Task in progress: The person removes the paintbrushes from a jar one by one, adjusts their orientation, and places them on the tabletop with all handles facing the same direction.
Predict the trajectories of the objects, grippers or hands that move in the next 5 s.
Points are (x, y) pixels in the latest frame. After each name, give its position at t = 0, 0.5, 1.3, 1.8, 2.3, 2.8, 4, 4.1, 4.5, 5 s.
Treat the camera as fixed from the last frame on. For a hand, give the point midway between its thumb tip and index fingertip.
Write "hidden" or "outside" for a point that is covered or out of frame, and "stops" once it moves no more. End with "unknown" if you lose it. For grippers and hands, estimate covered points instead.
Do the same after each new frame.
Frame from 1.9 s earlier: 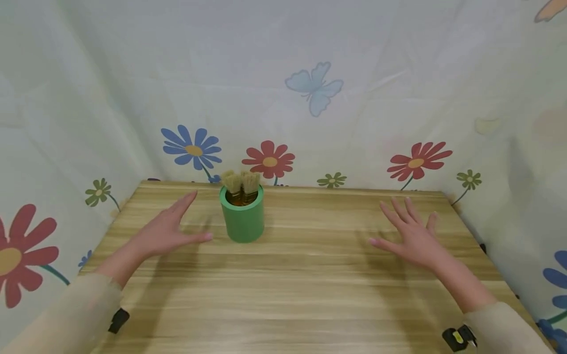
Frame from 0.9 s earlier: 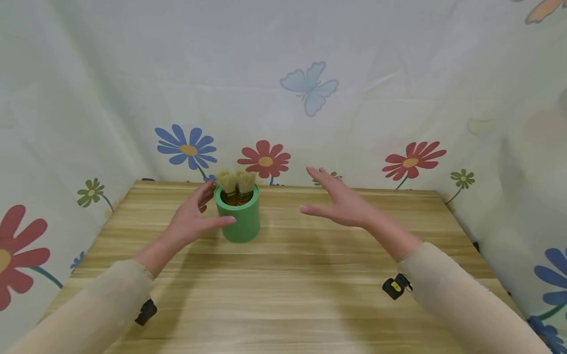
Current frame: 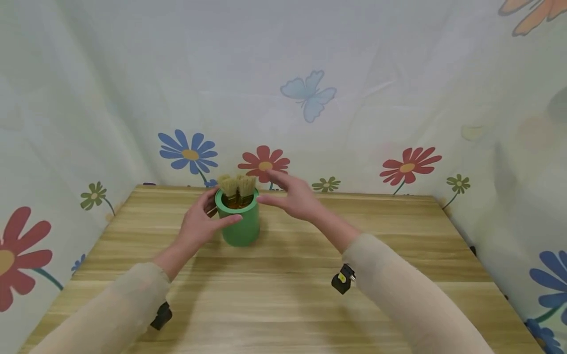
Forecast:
wide yellow-handled paintbrush: hidden hidden (245, 191) (243, 191) (245, 180) (266, 157) (288, 223) (288, 223) (289, 224) (291, 235)
right hand: (258, 185) (249, 184) (242, 186) (239, 184) (246, 159) (271, 133) (285, 195) (284, 195) (284, 197) (286, 206)

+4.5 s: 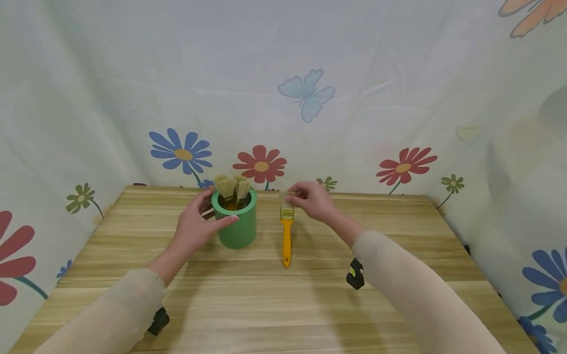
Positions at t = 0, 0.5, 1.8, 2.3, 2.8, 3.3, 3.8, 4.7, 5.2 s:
wide yellow-handled paintbrush: (287, 226) (289, 237) (294, 248) stops
right hand: (281, 198) (283, 207) (287, 214) (285, 211) (288, 205) (292, 192) (274, 184) (245, 186) (241, 186)

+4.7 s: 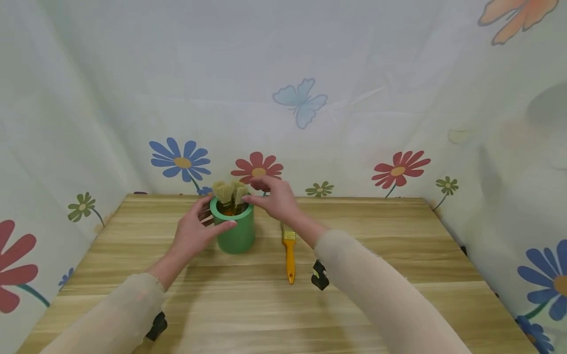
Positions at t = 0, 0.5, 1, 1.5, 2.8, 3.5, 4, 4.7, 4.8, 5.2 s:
narrow yellow-handled paintbrush: hidden hidden hidden (235, 200) (231, 201) (235, 196) (250, 179) (283, 191) (288, 197) (302, 215)
right hand: (243, 191) (238, 191) (237, 191) (233, 193) (225, 193) (233, 176) (253, 153) (281, 160) (284, 165) (296, 185)

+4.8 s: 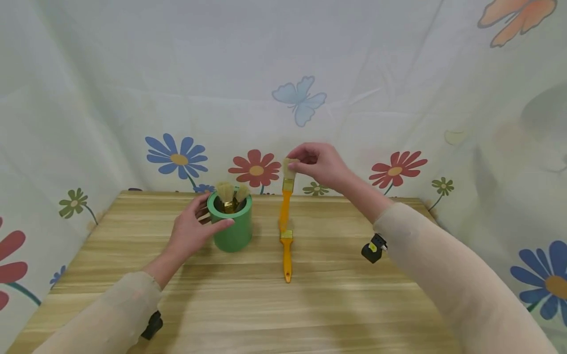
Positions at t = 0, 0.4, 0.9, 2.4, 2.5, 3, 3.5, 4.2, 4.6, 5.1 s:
narrow yellow-handled paintbrush: (287, 196) (300, 213) (308, 233) (310, 248) stops
right hand: (283, 164) (295, 184) (302, 204) (302, 219) (302, 219) (302, 219) (303, 217) (305, 199) (296, 191) (275, 181)

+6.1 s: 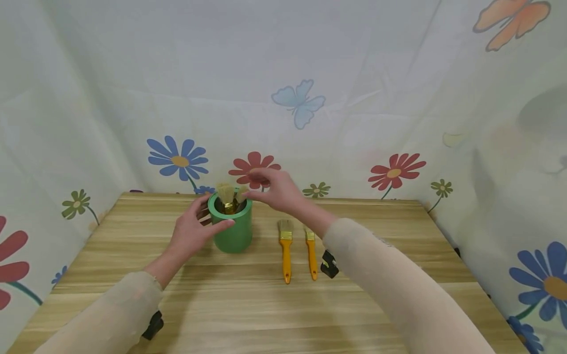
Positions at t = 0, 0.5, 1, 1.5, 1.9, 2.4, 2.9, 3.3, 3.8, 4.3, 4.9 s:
narrow yellow-handled paintbrush: hidden hidden hidden hidden hidden hidden hidden (228, 201) (227, 202) (232, 200) (238, 188)
right hand: (240, 186) (228, 188) (223, 193) (220, 191) (222, 190) (222, 188) (222, 191) (224, 193) (222, 199) (225, 188) (237, 165)

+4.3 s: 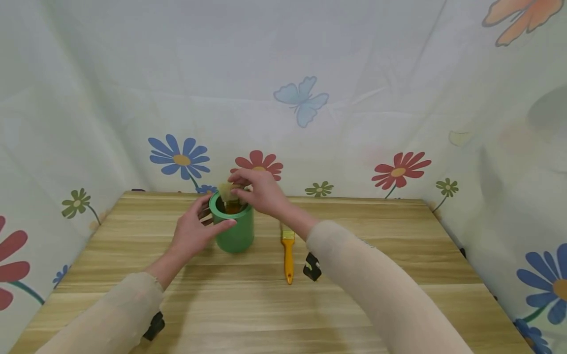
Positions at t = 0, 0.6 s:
narrow yellow-handled paintbrush: (234, 200) (240, 187)
right hand: (227, 187) (239, 164)

